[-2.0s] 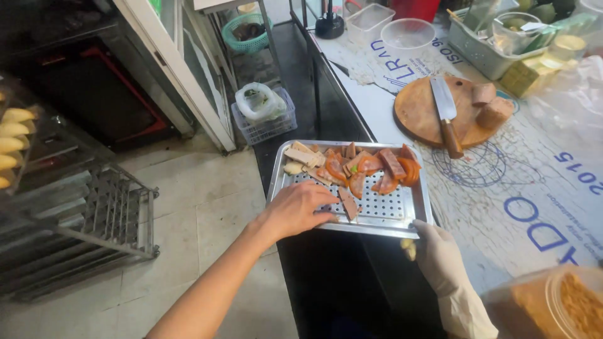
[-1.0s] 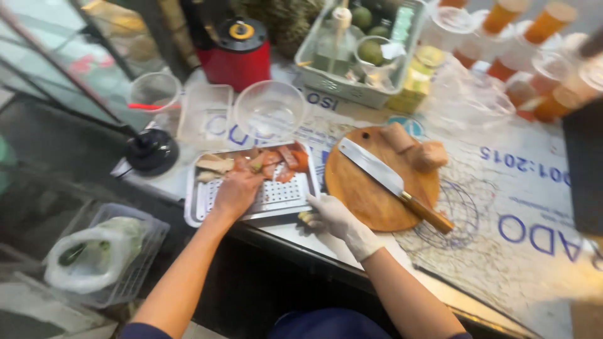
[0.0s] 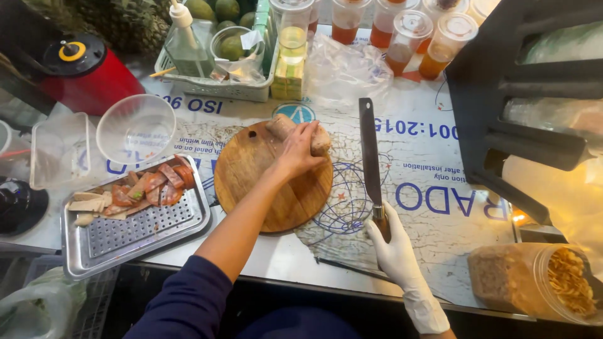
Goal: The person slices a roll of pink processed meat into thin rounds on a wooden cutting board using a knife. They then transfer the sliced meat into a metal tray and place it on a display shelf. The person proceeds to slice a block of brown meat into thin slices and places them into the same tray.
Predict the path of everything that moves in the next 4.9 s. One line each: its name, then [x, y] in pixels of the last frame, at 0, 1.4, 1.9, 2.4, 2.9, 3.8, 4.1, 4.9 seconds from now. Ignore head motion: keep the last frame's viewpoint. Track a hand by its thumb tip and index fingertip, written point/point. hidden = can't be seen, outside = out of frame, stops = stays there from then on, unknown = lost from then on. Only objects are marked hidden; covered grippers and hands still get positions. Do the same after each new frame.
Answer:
knife with wooden handle: [373, 174] [279, 193] [287, 212] [276, 190] [298, 189] [293, 189] [271, 194] [275, 209]
brown meat block: [318, 141] [258, 181] [259, 182] [257, 177] [258, 181] [259, 188] [251, 190] [252, 186]
left hand: [325, 162]/[316, 123] [265, 197]/[263, 177] [262, 198]/[263, 178] [263, 197]/[261, 177] [306, 170]/[301, 168] [269, 153]/[269, 145] [256, 202]/[254, 181] [255, 201]/[256, 184]
right hand: [369, 223]/[377, 200] [283, 230]/[287, 207] [291, 249]/[296, 232] [281, 214]/[283, 204] [302, 204]/[303, 194] [297, 223]/[300, 204] [279, 236]/[283, 214] [278, 245]/[284, 229]

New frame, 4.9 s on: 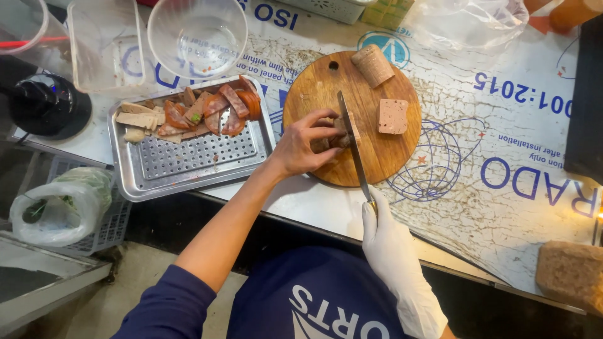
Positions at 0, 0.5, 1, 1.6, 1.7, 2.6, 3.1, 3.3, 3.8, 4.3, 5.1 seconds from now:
knife with wooden handle: [358, 165] [345, 143] [368, 104] [368, 103] [366, 103] [390, 136] [357, 174] [356, 179] [360, 183] [357, 179] [355, 181]
brown meat block: [337, 135] [334, 130] [347, 139] [347, 139] [347, 139] [336, 141] [329, 158] [326, 159] [324, 155] stops
speckled brown meat slab: hidden [349, 123] [368, 71] hidden hidden [373, 73] stops
left hand: [338, 152]/[343, 133] [337, 147]/[343, 128] [373, 92]/[370, 81] [361, 81]/[360, 77] [372, 87]/[371, 85] [345, 164]/[338, 123] [335, 160]/[330, 148] [332, 160]/[330, 149] [334, 157]/[333, 144] [330, 156]/[328, 149] [330, 156]/[330, 144]
right hand: [366, 208]/[367, 190] [351, 173]/[352, 161] [368, 122]/[367, 121] [365, 124]/[364, 132] [366, 124]/[366, 119] [403, 183]/[398, 157] [364, 216]/[370, 183] [369, 220]/[373, 190] [377, 223]/[378, 196] [376, 219]/[376, 193] [376, 222]/[376, 198]

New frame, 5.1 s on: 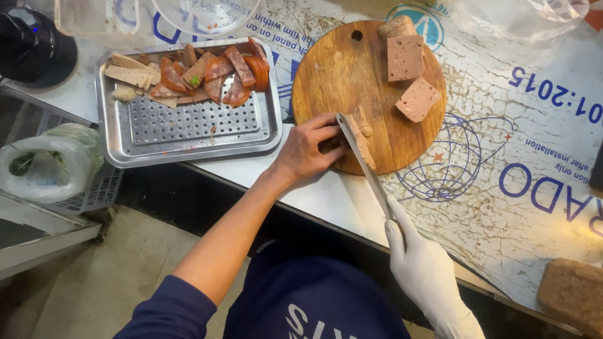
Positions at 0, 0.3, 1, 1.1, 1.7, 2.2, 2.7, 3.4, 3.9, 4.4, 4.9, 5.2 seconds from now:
knife with wooden handle: [371, 179] [358, 140] [360, 158] [366, 175] [367, 150] [400, 148] [365, 180] [367, 182] [363, 171] [358, 169] [359, 162] [362, 174]
brown meat block: [338, 143] [346, 142] [341, 145] [338, 144] [339, 141] [342, 127] [335, 151] [340, 146] [337, 146] stops
pile of thin brown meat slices: hidden [367, 114] [367, 114] [367, 114] [367, 114] [378, 125] stops
left hand: [346, 148]/[349, 134] [344, 152]/[346, 136] [343, 151]/[343, 135] [342, 150]/[343, 137] [346, 154]/[347, 133] [378, 149]/[380, 147] [342, 156]/[345, 139] [337, 157]/[342, 141] stops
right hand: [389, 228]/[391, 200] [372, 178]/[372, 156] [378, 196]/[377, 171] [386, 220]/[385, 193] [383, 194]/[379, 168] [416, 202]/[410, 179] [383, 226]/[384, 199] [386, 226]/[382, 201] [384, 214]/[379, 192] [375, 204]/[372, 182] [381, 207]/[372, 188] [383, 216]/[377, 201]

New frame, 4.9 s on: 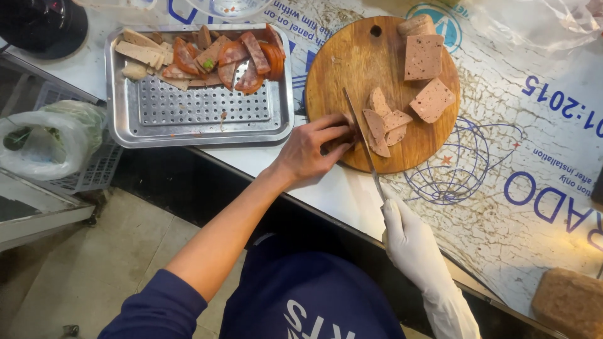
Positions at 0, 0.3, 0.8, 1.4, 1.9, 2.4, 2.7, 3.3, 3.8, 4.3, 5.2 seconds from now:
knife with wooden handle: [369, 158] [371, 171] [362, 137] [402, 154] [401, 198] [400, 151] [387, 159] [373, 170] [373, 164] [365, 137] [372, 172]
speckled brown meat slab: [432, 101] [432, 101] [432, 101] [432, 101] [450, 97] [356, 121] [350, 132] [341, 136] [338, 133] [343, 132] [338, 137]
pile of thin brown meat slices: [385, 122] [385, 122] [385, 122] [404, 122] [411, 112] stops
left hand: [348, 147]/[354, 133] [348, 147]/[354, 135] [346, 145]/[351, 131] [397, 126]/[396, 127] [444, 99]/[447, 104] [372, 137]/[365, 107] [352, 149]/[352, 118] [350, 142]/[351, 130] [350, 141]/[348, 130] stops
right hand: [389, 204]/[380, 186] [390, 214]/[384, 199] [375, 163]/[363, 164] [404, 200]/[412, 171] [417, 229]/[404, 214] [408, 192]/[403, 175] [393, 200]/[397, 174] [384, 220]/[390, 190] [386, 209]/[390, 179] [378, 179]/[380, 153] [394, 218]/[393, 197]

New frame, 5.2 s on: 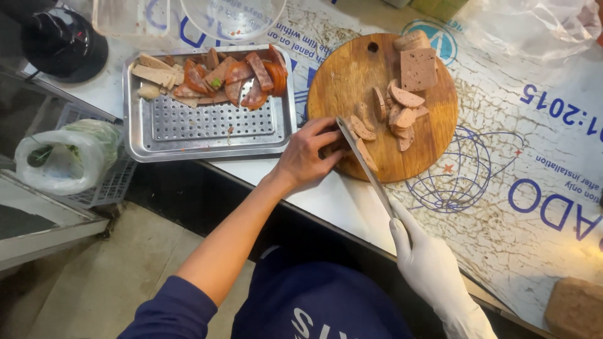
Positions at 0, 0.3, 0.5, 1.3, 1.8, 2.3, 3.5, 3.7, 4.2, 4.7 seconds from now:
knife with wooden handle: [371, 179] [356, 142] [368, 175] [367, 172] [366, 177] [363, 176] [354, 152] [379, 135] [388, 174] [425, 171]
pile of thin brown meat slices: [399, 113] [399, 113] [399, 113] [399, 113] [399, 113] [399, 113] [399, 113] [399, 113] [397, 119] [390, 123]
left hand: [344, 151]/[346, 137] [342, 153]/[344, 137] [343, 152]/[344, 139] [341, 153]/[343, 137] [338, 154]/[342, 136] [337, 155]/[340, 138] [338, 154]/[338, 140] [350, 145]/[349, 130] [379, 120]/[380, 123] [389, 115]/[375, 86]
right hand: [393, 223]/[393, 203] [373, 180]/[371, 158] [390, 220]/[388, 196] [385, 209]/[382, 185] [387, 218]/[383, 195] [385, 212]/[378, 191] [372, 177]/[358, 166] [398, 175]/[386, 160] [401, 221]/[409, 188] [430, 221]/[427, 201]

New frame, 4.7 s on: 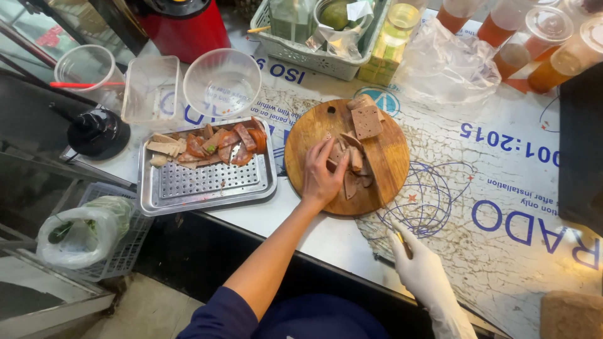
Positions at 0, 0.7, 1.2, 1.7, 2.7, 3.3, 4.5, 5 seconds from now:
knife with wooden handle: [382, 198] [362, 186] [372, 194] [317, 189] [282, 191] [256, 187] [390, 195] [352, 208]
speckled brown meat slab: [367, 121] [367, 121] [367, 121] [367, 121] [367, 121] [367, 121] [337, 171] [333, 183]
pile of thin brown meat slices: [347, 162] [335, 170] [336, 156] [286, 149] [248, 169] [228, 171] [233, 169] [233, 169]
left hand: [345, 156]/[333, 136] [334, 147]/[327, 130] [359, 157]/[333, 137] [296, 147]/[290, 134] [244, 158]/[237, 143] [245, 178]/[237, 164] [345, 192]/[341, 159] [337, 194]/[331, 185]
right hand: [392, 239]/[391, 224] [377, 217]/[375, 200] [386, 207]/[390, 237] [330, 203]/[325, 213] [297, 209]/[292, 202] [266, 204]/[264, 195] [400, 237]/[395, 214] [363, 245]/[372, 219]

